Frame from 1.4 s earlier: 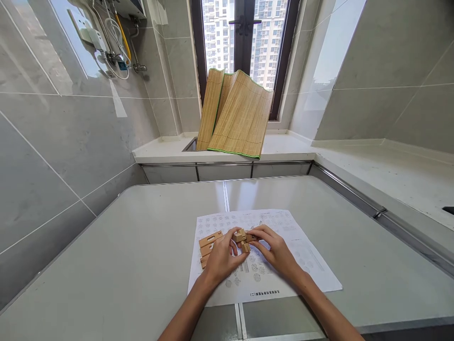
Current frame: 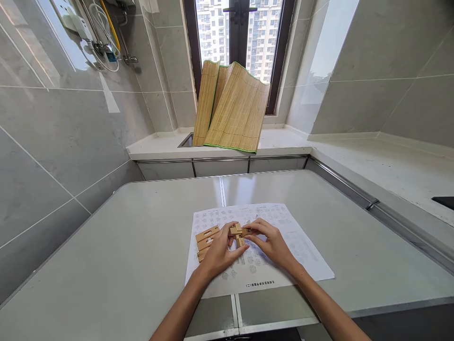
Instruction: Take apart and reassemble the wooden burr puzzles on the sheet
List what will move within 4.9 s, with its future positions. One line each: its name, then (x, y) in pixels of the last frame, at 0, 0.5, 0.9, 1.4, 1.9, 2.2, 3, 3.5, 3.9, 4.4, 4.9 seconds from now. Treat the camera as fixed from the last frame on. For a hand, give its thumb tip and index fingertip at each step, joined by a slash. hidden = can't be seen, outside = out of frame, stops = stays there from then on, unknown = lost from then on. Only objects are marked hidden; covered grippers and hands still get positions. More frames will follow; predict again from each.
light wooden burr puzzle: (238, 234) (238, 232) (242, 237) (261, 212) (273, 205) stops
brown flat-slat wooden burr puzzle: (206, 242) (206, 242) (206, 242) (212, 241) (210, 242) (224, 241) (220, 243) (217, 221) (219, 221) stops
left hand: (247, 247)/(240, 226) (250, 246)/(241, 222) (248, 250)/(247, 225) (220, 252)/(216, 223) (214, 256)/(211, 230) (227, 243)/(220, 229) (212, 219)/(209, 236) (215, 220)/(218, 220) (216, 221)/(217, 216) (214, 224)/(217, 212) (213, 226)/(218, 213)
right hand: (248, 236)/(242, 230) (249, 230)/(245, 226) (249, 230)/(248, 241) (265, 211)/(269, 215) (276, 205)/(281, 210) (277, 206)/(283, 206) (233, 258)/(238, 254) (232, 221)/(226, 224) (231, 226)/(227, 226) (230, 232)/(226, 231) (228, 236)/(225, 238)

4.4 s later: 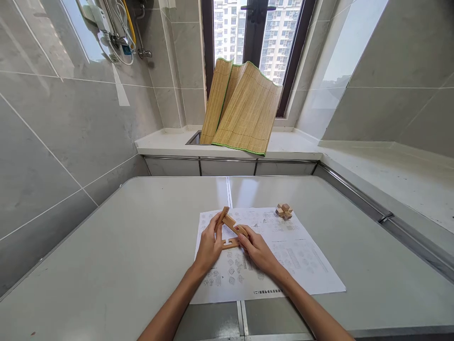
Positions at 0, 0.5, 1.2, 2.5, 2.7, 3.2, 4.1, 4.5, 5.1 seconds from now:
brown flat-slat wooden burr puzzle: (228, 223) (228, 225) (229, 226) (228, 227) (230, 228) (230, 227) (232, 226) (231, 225) (217, 229)
left hand: (223, 224)/(225, 212) (221, 226)/(226, 213) (223, 228)/(228, 216) (220, 231)/(227, 212) (223, 232)/(233, 214) (225, 232)/(234, 216) (227, 231)/(236, 217) (227, 226)/(231, 214) (212, 215)/(218, 214)
right hand: (239, 234)/(234, 232) (237, 237)/(233, 239) (237, 238)/(232, 239) (233, 238)/(229, 237) (234, 236)/(229, 238) (234, 236)/(228, 235) (234, 235)/(229, 235) (231, 234)/(228, 237) (233, 245)/(233, 241)

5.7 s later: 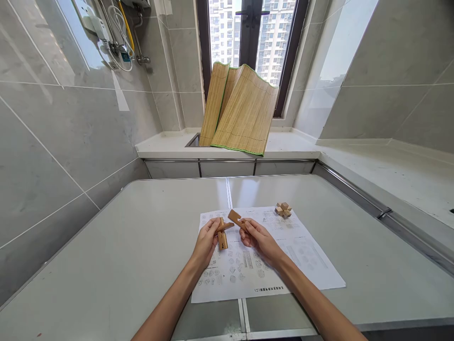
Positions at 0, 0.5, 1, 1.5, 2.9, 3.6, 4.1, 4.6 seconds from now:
brown flat-slat wooden burr puzzle: (223, 232) (226, 238) (226, 242) (225, 238) (266, 199) stops
left hand: (220, 219)/(224, 221) (226, 223)/(226, 233) (226, 224)/(233, 230) (219, 217)/(230, 222) (204, 213)/(199, 222) (202, 224)/(194, 225) stops
right hand: (246, 222)/(239, 225) (240, 233)/(233, 229) (235, 239)/(233, 240) (234, 238)/(233, 250) (240, 221)/(239, 224) (240, 222)/(241, 228) (246, 217)/(248, 224) (249, 215)/(252, 222)

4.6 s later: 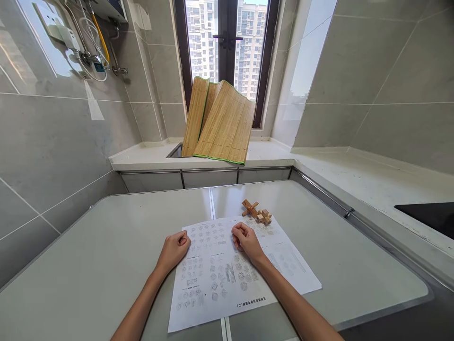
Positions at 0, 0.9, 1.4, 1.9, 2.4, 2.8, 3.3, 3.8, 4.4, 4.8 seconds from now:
light wooden burr puzzle: (264, 218) (264, 218) (263, 218) (262, 218) (234, 227) (209, 247) stops
left hand: (188, 241)/(179, 245) (189, 243)/(180, 247) (187, 245)/(180, 248) (187, 244)/(179, 250) (198, 243)/(191, 253) (217, 254)/(213, 235) (213, 260)/(215, 237) (215, 266)/(216, 237) (217, 261)/(216, 239) (214, 264)/(215, 240)
right hand: (232, 228)/(235, 235) (236, 224)/(238, 231) (262, 215)/(267, 209) (260, 215)/(261, 213) (241, 220)/(241, 216) (219, 240)/(219, 235) (215, 252)/(211, 264) (215, 257)/(218, 253) (218, 251)/(216, 247) (218, 251)/(216, 247)

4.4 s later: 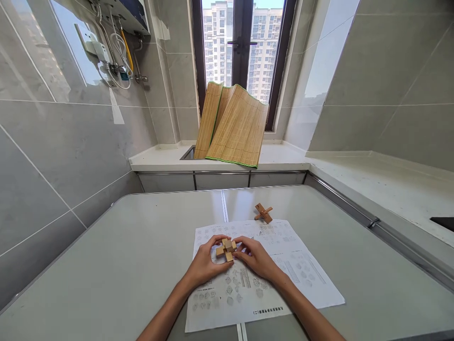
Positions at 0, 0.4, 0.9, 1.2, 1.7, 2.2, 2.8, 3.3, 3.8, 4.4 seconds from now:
light wooden burr puzzle: (226, 249) (226, 251) (228, 240) (228, 241) (223, 250) (216, 246) (215, 247) (216, 248) (223, 251) (222, 252)
left hand: (232, 262)/(231, 240) (229, 265)/(230, 241) (224, 257)/(220, 234) (223, 247)/(227, 245) (219, 243)/(220, 246) (204, 241)/(201, 245) (213, 259)/(212, 244) (221, 258)/(218, 235) (228, 265)/(223, 239) (229, 265)/(225, 241)
right hand: (233, 252)/(231, 248) (233, 253)/(231, 248) (236, 245)/(233, 239) (233, 250)/(231, 247) (231, 270)/(228, 266) (241, 249)/(244, 251) (243, 249)/(248, 251) (242, 248)/(245, 250) (236, 255)/(239, 255) (232, 258)/(229, 259)

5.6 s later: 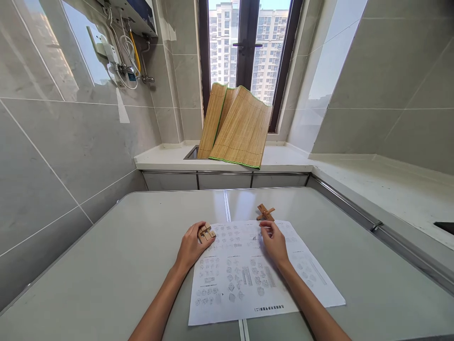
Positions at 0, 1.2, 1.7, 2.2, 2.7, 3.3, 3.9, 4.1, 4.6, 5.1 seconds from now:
brown flat-slat wooden burr puzzle: (266, 213) (267, 214) (243, 239) (232, 253) (230, 254) (231, 254) (231, 244) stops
left hand: (212, 239)/(206, 225) (212, 235)/(208, 224) (235, 254)/(228, 231) (239, 268)/(235, 237) (236, 269)/(234, 238) (239, 277)/(235, 239) (238, 264)/(230, 235) (225, 243)/(230, 236) (220, 236)/(231, 238) (232, 253)/(229, 235)
right hand: (262, 228)/(261, 226) (271, 220)/(266, 221) (250, 237)/(259, 245) (241, 248)/(239, 247) (240, 249)/(238, 251) (240, 245)/(236, 246) (250, 231)/(247, 231) (246, 235)/(246, 236) (244, 241)/(241, 240) (234, 259)/(228, 241)

